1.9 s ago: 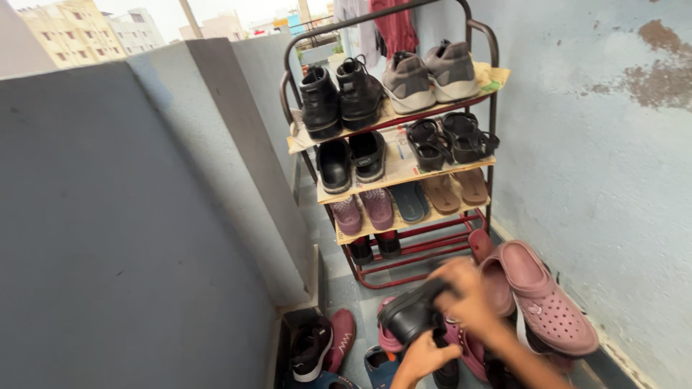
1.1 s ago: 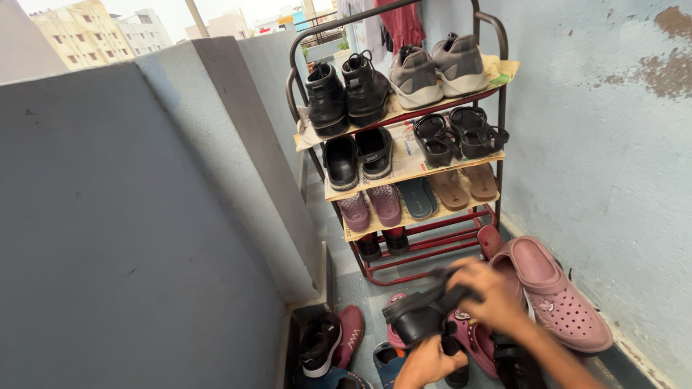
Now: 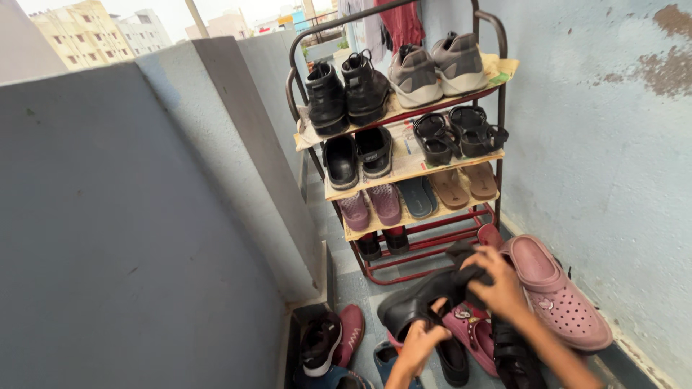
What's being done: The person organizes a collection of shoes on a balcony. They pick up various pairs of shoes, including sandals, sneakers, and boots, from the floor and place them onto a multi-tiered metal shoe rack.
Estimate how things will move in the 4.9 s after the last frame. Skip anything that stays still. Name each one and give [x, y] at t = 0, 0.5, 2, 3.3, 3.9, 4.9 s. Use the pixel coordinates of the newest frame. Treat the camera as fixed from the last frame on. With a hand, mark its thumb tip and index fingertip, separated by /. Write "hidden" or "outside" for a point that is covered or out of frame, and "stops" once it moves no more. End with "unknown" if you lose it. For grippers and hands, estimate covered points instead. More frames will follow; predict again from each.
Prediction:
black Mary Jane shoe: [422, 303] [424, 291] [424, 278] [364, 348] stops
black Mary Jane shoe: [452, 359] [452, 359] [452, 359] [435, 337] [422, 335] [431, 305]
black wiping cloth: [471, 277] [460, 296] [456, 293] [441, 382] [484, 347] [454, 311]
left hand: [445, 328]/[446, 305] [384, 297]/[426, 285] [357, 292]/[418, 269] [429, 318]/[423, 320] [413, 316]/[423, 329] [370, 302]/[417, 288]
right hand: [466, 290]/[462, 274] [453, 304]/[450, 290] [446, 306]/[448, 294] [430, 386]/[435, 359] [474, 341]/[474, 329] [440, 316]/[439, 292]

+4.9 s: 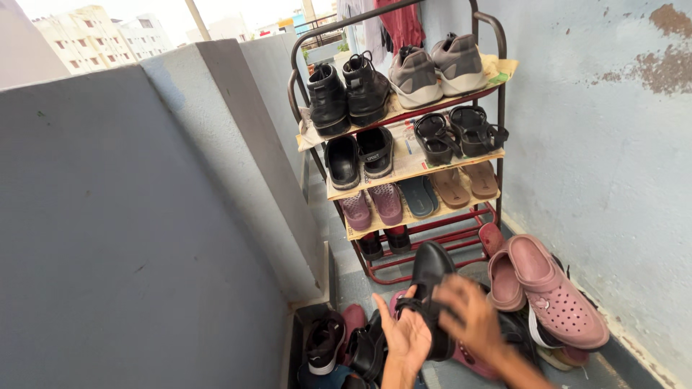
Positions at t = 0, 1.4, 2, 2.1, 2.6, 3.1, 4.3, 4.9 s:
black Mary Jane shoe: [431, 297] [438, 282] [427, 293] [426, 293] [428, 291] [425, 296] [427, 279] [434, 294]
black wiping cloth: [454, 305] [462, 293] [487, 289] [481, 299] [439, 308] [438, 296] [463, 344] [455, 290]
left hand: [372, 296]/[419, 283] [385, 282]/[429, 271] [486, 367]/[463, 322] [481, 370]/[463, 322] [480, 369]/[460, 311] [480, 370]/[459, 308] [366, 278]/[410, 271] [400, 283]/[424, 279]
right hand: [441, 310]/[439, 286] [460, 285]/[460, 265] [439, 313]/[430, 298] [438, 320]/[428, 306] [441, 314]/[431, 301] [443, 308]/[435, 295] [450, 314]/[449, 303] [445, 284]/[443, 273]

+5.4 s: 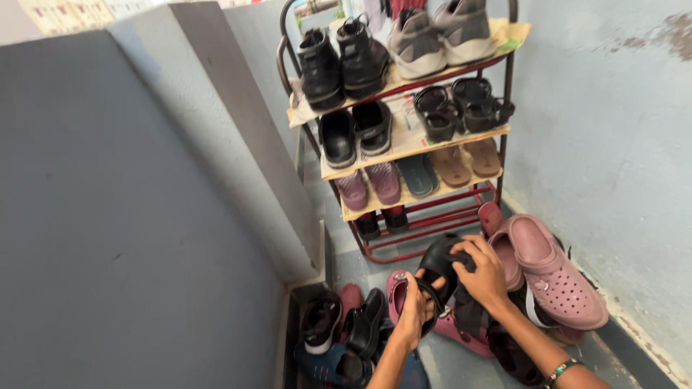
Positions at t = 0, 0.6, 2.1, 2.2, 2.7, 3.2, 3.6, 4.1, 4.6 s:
black Mary Jane shoe: [368, 322] [368, 322] [422, 268] [425, 266] [418, 277] [424, 267] [421, 216] [406, 206] [419, 211]
black Mary Jane shoe: [436, 278] [415, 296] [464, 265] [467, 262] [463, 267] [458, 261] [444, 212] [426, 205] [441, 205]
black wiping cloth: [468, 297] [463, 373] stops
left hand: [402, 276]/[420, 270] [395, 273]/[417, 279] [434, 328]/[435, 318] [437, 328]/[437, 318] [449, 338]/[443, 335] [442, 313]/[437, 305] [433, 242]/[428, 234] [416, 222]/[411, 210] [442, 289]/[433, 279]
right hand: [454, 267]/[453, 255] [432, 352]/[430, 313] [469, 324]/[469, 312] [474, 325]/[472, 311] [479, 332]/[475, 318] [469, 307]/[472, 299] [453, 233]/[454, 226] [437, 214]/[434, 200] [477, 307]/[468, 292]

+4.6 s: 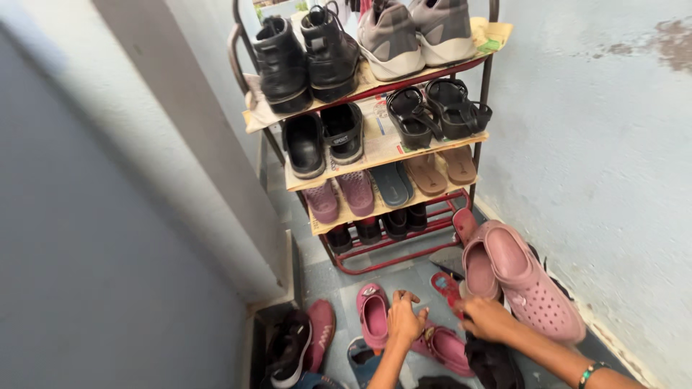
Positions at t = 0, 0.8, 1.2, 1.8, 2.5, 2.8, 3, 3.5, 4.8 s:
black wiping cloth: [443, 384] [443, 384] [443, 384] outside [464, 306] [473, 310] [473, 302] [440, 307] [418, 296]
black velcro sneaker: [493, 360] [430, 282] [394, 277] [385, 281] [420, 278] [427, 277] [424, 287] [403, 262] [403, 269]
left hand: [427, 309]/[416, 299] [412, 295]/[427, 313] [368, 300]/[386, 292] [353, 308]/[369, 303] [395, 301]/[418, 290] [399, 299]/[430, 296] [394, 300]/[433, 293] [362, 292]/[411, 275] [349, 291]/[401, 273]
right hand: [464, 328]/[454, 311] [430, 312]/[428, 295] [398, 317]/[394, 302] outside/[434, 371] [457, 282]/[456, 261] [458, 279]/[460, 264] [450, 278]/[449, 264] [432, 321]/[429, 298] [402, 300]/[415, 261]

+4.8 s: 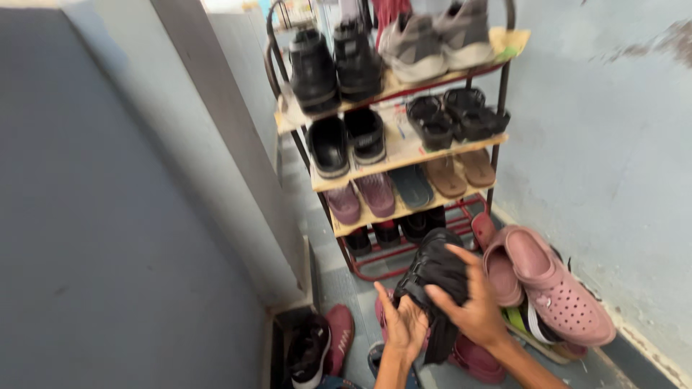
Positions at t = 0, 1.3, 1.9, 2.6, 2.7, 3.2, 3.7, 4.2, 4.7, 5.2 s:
black wiping cloth: [446, 292] [392, 301] [419, 305] [409, 264] [421, 290] [412, 291] [427, 263] [426, 295] [417, 323] [417, 292]
black velcro sneaker: [423, 274] [386, 269] [395, 273] [399, 288] [399, 280] [397, 287] [397, 292] [394, 288] [393, 288] [400, 293]
left hand: [376, 287]/[426, 271] [344, 293]/[387, 273] [342, 291]/[393, 271] [349, 295]/[406, 280] [341, 296]/[398, 278] [335, 295]/[393, 282] [339, 299]/[394, 287] [338, 300]/[391, 285] [335, 302]/[389, 286] [340, 300]/[394, 288]
right hand: [432, 291]/[445, 252] [401, 317]/[389, 291] [423, 297]/[416, 278] [416, 273]/[413, 255] [418, 292]/[420, 274] [414, 301]/[413, 283] [429, 260]/[440, 246] [422, 312]/[439, 286] [421, 355]/[426, 323] [415, 300]/[425, 265]

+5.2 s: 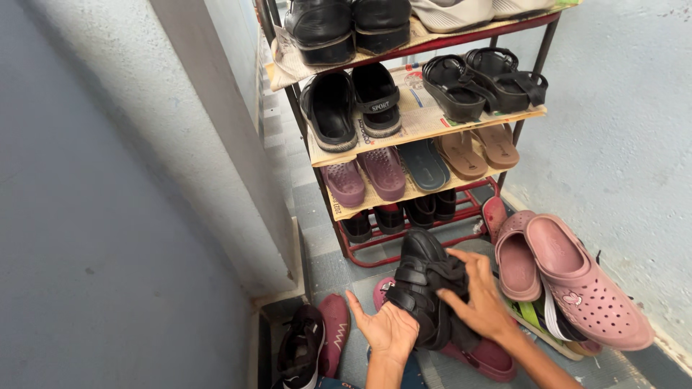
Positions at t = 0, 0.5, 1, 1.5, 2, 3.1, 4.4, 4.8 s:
black wiping cloth: [451, 286] [457, 280] [443, 288] [435, 304] [451, 277] [449, 282] [429, 285] [470, 281]
black velcro sneaker: [417, 282] [420, 288] [415, 285] [407, 279] [412, 284] [422, 283] [405, 303] [416, 299]
left hand: [347, 290]/[409, 276] [354, 290]/[414, 278] [351, 289]/[414, 278] [339, 291]/[399, 275] [344, 291]/[407, 277] [403, 305]/[428, 283] [481, 365]/[435, 314] [450, 318]/[427, 293]
right hand: [439, 292]/[452, 252] [450, 261]/[457, 236] [440, 279]/[452, 244] [444, 310]/[447, 277] [450, 296]/[457, 264] [453, 281]/[454, 247] [436, 288]/[441, 258] [461, 285]/[482, 268]

